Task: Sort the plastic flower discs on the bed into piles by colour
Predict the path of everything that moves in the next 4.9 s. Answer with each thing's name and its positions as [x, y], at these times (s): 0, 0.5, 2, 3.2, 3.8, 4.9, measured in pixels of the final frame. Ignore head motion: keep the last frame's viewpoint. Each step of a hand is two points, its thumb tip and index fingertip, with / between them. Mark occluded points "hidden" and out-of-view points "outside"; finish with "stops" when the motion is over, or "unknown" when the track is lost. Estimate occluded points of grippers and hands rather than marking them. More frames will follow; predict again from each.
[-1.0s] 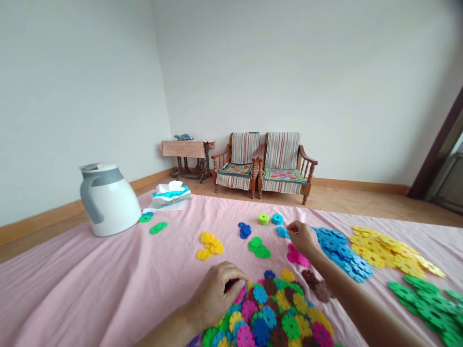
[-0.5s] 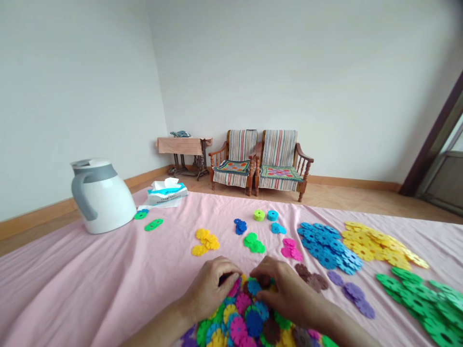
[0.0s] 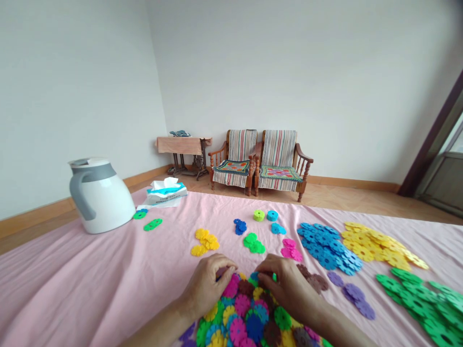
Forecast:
light blue flower disc: [255, 278] [276, 227] [280, 228] stops
yellow flower disc: hidden hidden hidden [263, 294] [267, 300] [211, 236]
left hand: [235, 267]/[240, 273] [230, 262]/[235, 268] [255, 273]/[256, 282] [263, 312]/[274, 292] [263, 319]/[276, 298] [215, 234]/[217, 238]
right hand: [263, 274]/[258, 286] [277, 227]/[278, 224] [279, 289]/[274, 290] [304, 291]/[297, 294] stops

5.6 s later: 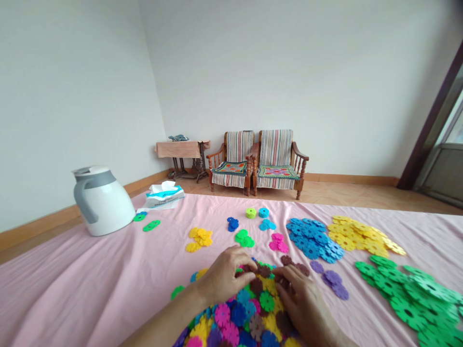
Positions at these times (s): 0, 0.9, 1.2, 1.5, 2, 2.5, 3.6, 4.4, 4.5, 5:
yellow flower disc: [255, 274] [219, 232] [199, 232] hidden hidden hidden hidden hidden hidden hidden
yellow flower disc: hidden [253, 280] [253, 280] [253, 280] [254, 276] [246, 253] hidden hidden hidden hidden
left hand: [254, 276]/[259, 274] [217, 235]/[221, 231] [193, 230]/[196, 228] [207, 231]/[212, 226] [253, 283]/[258, 277] [240, 248]/[244, 251] [216, 236]/[219, 238] [213, 278]/[220, 267] [214, 278]/[220, 268] [208, 282]/[221, 272]

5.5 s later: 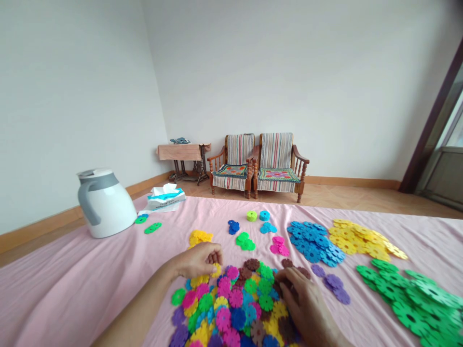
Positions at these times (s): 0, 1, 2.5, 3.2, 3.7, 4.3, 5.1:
yellow flower disc: [216, 270] [211, 229] [211, 229] [211, 229] [211, 229] [211, 229] hidden
yellow flower disc: hidden hidden [231, 275] [231, 275] [231, 275] [204, 232] [215, 228]
left hand: [213, 271]/[221, 268] [228, 294]/[230, 274] [226, 267]/[230, 265] [218, 245]/[215, 245] [229, 282]/[231, 274] [207, 234]/[203, 233] [198, 282]/[195, 269]

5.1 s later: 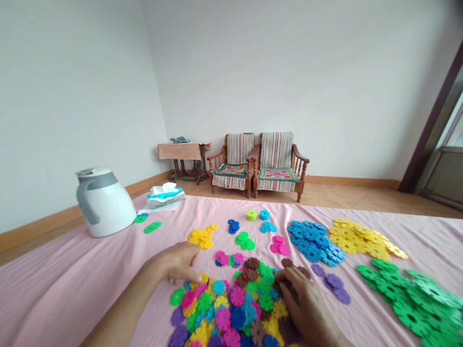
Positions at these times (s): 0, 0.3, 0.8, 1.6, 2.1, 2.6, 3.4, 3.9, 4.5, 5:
yellow flower disc: [204, 279] [213, 276] [223, 255] hidden hidden hidden hidden hidden hidden hidden
yellow flower disc: hidden hidden [226, 284] [226, 284] [226, 284] [227, 285] [196, 230] hidden hidden hidden
left hand: [197, 282]/[194, 269] [211, 286]/[209, 275] [222, 259]/[221, 263] [220, 288]/[225, 278] [220, 270]/[220, 269] [228, 293]/[227, 284] [200, 229]/[196, 227] [212, 304]/[217, 287] [225, 303]/[232, 282] [229, 293]/[228, 285]

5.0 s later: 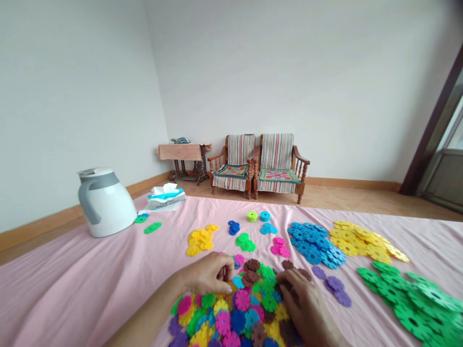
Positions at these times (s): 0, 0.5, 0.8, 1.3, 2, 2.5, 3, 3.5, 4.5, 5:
yellow flower disc: [230, 286] [220, 258] [204, 233] hidden hidden hidden hidden hidden hidden hidden
yellow flower disc: hidden [226, 288] [226, 288] [226, 288] [224, 290] [213, 254] hidden hidden hidden hidden
yellow flower disc: hidden hidden hidden hidden hidden hidden hidden [243, 279] [244, 275] [222, 241]
left hand: [230, 295]/[229, 286] [224, 255]/[219, 253] [205, 234]/[200, 231] [223, 308]/[228, 287] [220, 304]/[225, 290] [216, 249]/[213, 247] [217, 241]/[214, 242] [236, 294]/[245, 281] [244, 279]/[246, 281] [222, 242]/[218, 247]

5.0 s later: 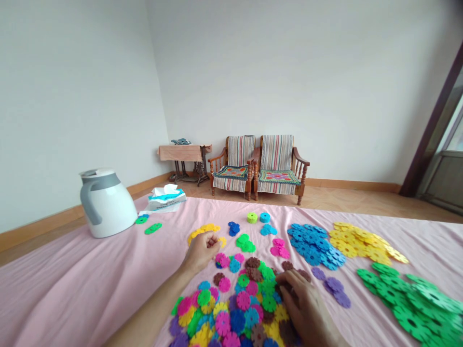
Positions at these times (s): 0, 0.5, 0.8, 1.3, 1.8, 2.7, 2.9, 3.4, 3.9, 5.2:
yellow flower disc: [222, 242] [198, 226] stops
left hand: [222, 243]/[218, 248] [205, 231]/[203, 230] [229, 253]/[229, 257] [233, 268]/[235, 272] [231, 269]/[235, 274] [233, 273]/[237, 278] [236, 274]/[237, 277] [235, 270]/[238, 275] [239, 263]/[236, 273] [229, 267]/[239, 267]
right hand: [283, 286]/[278, 290] [283, 285]/[278, 291] [283, 285]/[278, 291] [282, 285]/[278, 291] [282, 285]/[277, 290] [262, 294]/[251, 286] [254, 285]/[244, 277] [258, 275]/[250, 273] [264, 269]/[254, 263] [253, 278]/[249, 284]

